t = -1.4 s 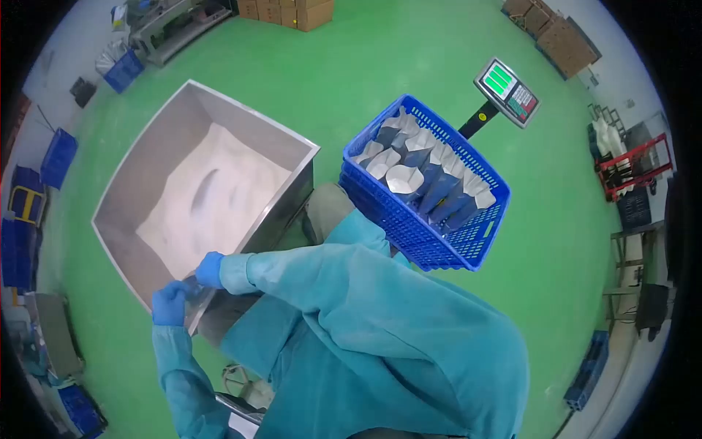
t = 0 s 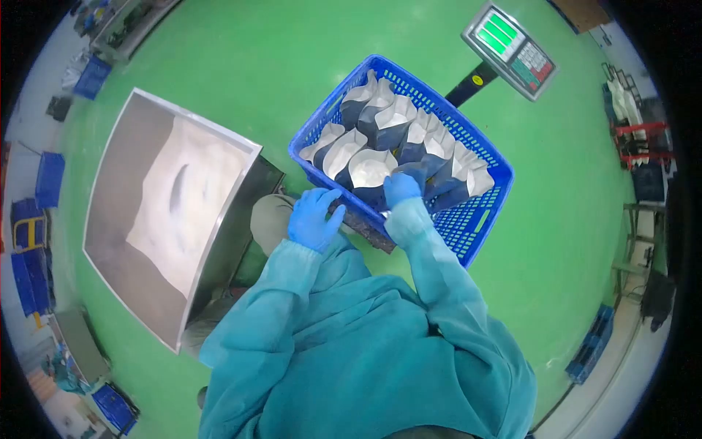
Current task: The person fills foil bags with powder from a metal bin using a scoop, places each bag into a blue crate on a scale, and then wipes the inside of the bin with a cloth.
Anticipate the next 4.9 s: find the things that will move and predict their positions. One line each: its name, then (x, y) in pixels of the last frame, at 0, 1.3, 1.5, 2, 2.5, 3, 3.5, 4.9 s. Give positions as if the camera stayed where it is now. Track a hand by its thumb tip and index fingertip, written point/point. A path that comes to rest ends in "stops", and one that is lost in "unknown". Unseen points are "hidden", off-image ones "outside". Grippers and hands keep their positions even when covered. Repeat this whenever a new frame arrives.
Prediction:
metal scoop: hidden hidden hidden (214, 263) (195, 262) (185, 240) (417, 212) (191, 251)
silver foil bag: (408, 176) (393, 188) stops
left hand: (340, 211)/(337, 194) (163, 343)/(167, 330) (160, 343)/(161, 337) (163, 331)/(160, 336) (159, 330)/(157, 335) (168, 331)/(167, 330) (176, 331)/(175, 332) (164, 332)/(164, 333)
right hand: (384, 182)/(393, 188) (302, 262)/(307, 252) (248, 271)/(255, 262) (210, 245)/(217, 231) (202, 250)/(209, 243) (207, 231)/(222, 226) (436, 205)/(441, 199) (190, 245)/(189, 236)

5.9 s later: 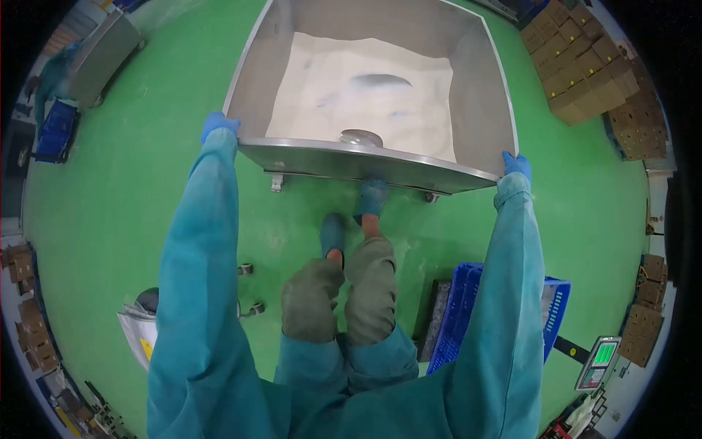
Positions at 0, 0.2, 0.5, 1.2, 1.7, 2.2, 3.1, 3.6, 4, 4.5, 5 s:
stainless steel bin: (371, 93) (371, 85) (378, 80) (372, 84) (371, 99) (375, 93) (374, 94) (373, 123) (372, 137) (366, 138) (362, 151)
left hand: (237, 124)/(227, 126) (232, 127)/(223, 133) (239, 176)/(227, 186) (251, 193)/(229, 197) (301, 173)/(278, 150) (242, 170)/(217, 167) (227, 152)/(218, 160) (227, 181)/(220, 187) (229, 212)/(222, 219) (216, 312)/(194, 298) (201, 371)/(195, 371)
right hand: (505, 156)/(511, 159) (508, 164)/(509, 170) (498, 203)/(501, 207) (487, 216)/(494, 219) (489, 214)/(494, 219) (491, 210)/(499, 218) (512, 190)/(512, 199) (514, 210)/(512, 219) (518, 226)/(519, 232) (491, 234)/(511, 226) (329, 303)/(350, 277)

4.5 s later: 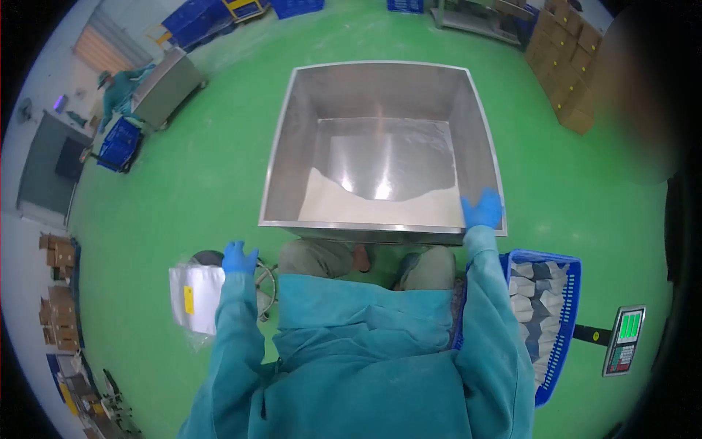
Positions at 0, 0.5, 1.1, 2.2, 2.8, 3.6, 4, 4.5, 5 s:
stainless steel bin: (382, 156) (377, 162) (383, 172) stops
silver foil bag: (195, 299) (195, 299) (203, 300) (361, 276) (303, 182) (292, 197) (298, 189) (322, 169) (334, 182)
left hand: (256, 251)/(242, 240) (229, 314)/(224, 316) (215, 303)/(217, 306) (322, 297)/(320, 293) (274, 208)/(273, 200) (268, 207)/(268, 202) (274, 200)/(272, 196) (303, 184)/(302, 178) (321, 192)/(321, 185)
right hand: (465, 198)/(483, 190) (337, 244)/(355, 229) (338, 264)/(352, 246) (331, 291)/(325, 285) (328, 224)/(329, 220) (504, 262)/(501, 269) (535, 313)/(529, 313) (415, 214)/(419, 215) (385, 238)/(389, 235)

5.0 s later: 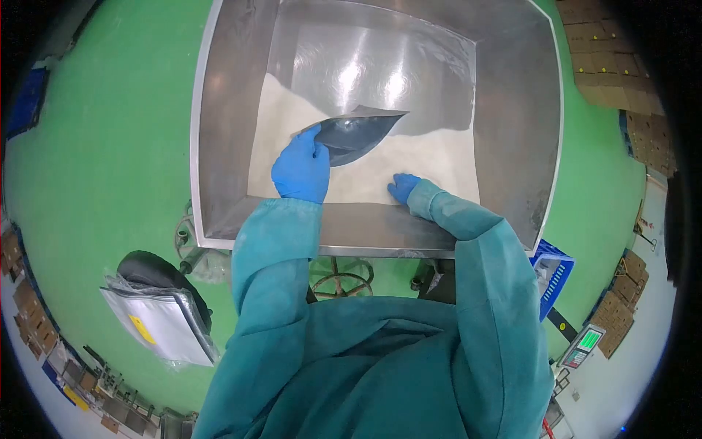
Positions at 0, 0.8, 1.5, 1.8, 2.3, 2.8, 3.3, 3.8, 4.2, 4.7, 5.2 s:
metal scoop: hidden (387, 177) (395, 155) (407, 163) (377, 177) (327, 105) (370, 150) (364, 157) (325, 93) (388, 128) (323, 169)
silver foil bag: (353, 135) (319, 107) (317, 100) (321, 107) (331, 121) (301, 111) (317, 104) (316, 99) (302, 100) (308, 94) (307, 92)
left hand: (318, 144)/(317, 128) (284, 108)/(289, 97) (280, 106)/(285, 98) (288, 115)/(298, 97) (305, 127)/(312, 110) (297, 121)/(299, 101) (292, 112)/(293, 92) (283, 107)/(287, 87) (291, 107)/(297, 85) (281, 103)/(282, 85) (280, 103)/(280, 82)
right hand: (392, 191)/(394, 183) (393, 183)/(405, 179) (408, 163)/(412, 159) (402, 170)/(406, 168) (395, 174)/(395, 167) (316, 119)/(317, 107) (367, 148)/(372, 147) (377, 151)/(379, 146) (308, 99)/(308, 95) (389, 131)/(391, 126) (325, 167)/(325, 160)

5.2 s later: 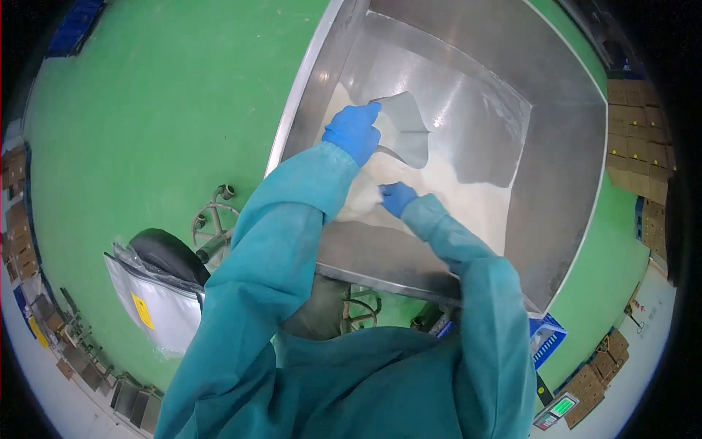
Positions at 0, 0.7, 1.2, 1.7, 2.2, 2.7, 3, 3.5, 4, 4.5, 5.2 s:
metal scoop: (362, 194) (396, 121) (406, 203) (439, 133) (424, 215) stops
silver foil bag: (399, 130) (385, 139) (396, 128) (395, 126) (399, 136) (409, 234) (412, 340) outside (493, 399) (483, 391) (482, 391)
left hand: (370, 130)/(374, 108) (370, 129)/(372, 114) (367, 129)/(373, 111) (367, 128)/(374, 107) (371, 140)/(379, 135) (341, 239)/(340, 240) (420, 359)/(418, 347) outside/(431, 432) (286, 369)/(291, 348) (277, 405)/(277, 388) (333, 392)/(325, 369)
right hand: (379, 200)/(380, 193) (424, 151)/(427, 133) (425, 208)/(432, 208) (487, 162)/(499, 166) (441, 188)/(452, 182) (453, 280)/(452, 272) (459, 390)/(465, 382) outside (489, 396)/(491, 392) (480, 400)/(477, 396) (499, 399)/(523, 377)

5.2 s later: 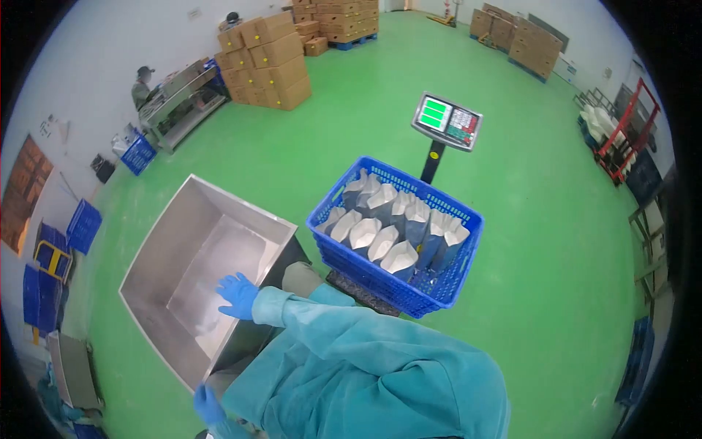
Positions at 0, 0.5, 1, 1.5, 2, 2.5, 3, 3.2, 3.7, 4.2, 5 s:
metal scoop: (255, 315) (255, 315) (255, 315) (255, 315) (255, 315) (255, 315) (255, 315) (255, 315) (255, 315) (255, 315) (262, 267)
silver foil bag: outside outside outside (202, 388) (171, 356) (183, 369) (173, 359) (180, 350) (188, 345) (183, 353) (197, 323)
left hand: (209, 391)/(207, 389) (231, 427)/(233, 435) (224, 435)/outside (216, 373)/(211, 375) (160, 373)/(159, 371) (176, 386)/(171, 382) (170, 381)/(165, 374) (176, 378)/(171, 369) (183, 372)/(178, 366) (167, 353)/(163, 348) (188, 336)/(186, 329)
right hand: (223, 310)/(220, 292) (248, 345)/(250, 337) (225, 391)/(225, 380) (233, 397)/(230, 396) (181, 363)/(183, 358) (236, 364)/(239, 360) (214, 295)/(218, 297) (276, 246)/(279, 249) (400, 262)/(404, 261) (268, 239)/(271, 235) (264, 266)/(264, 264)

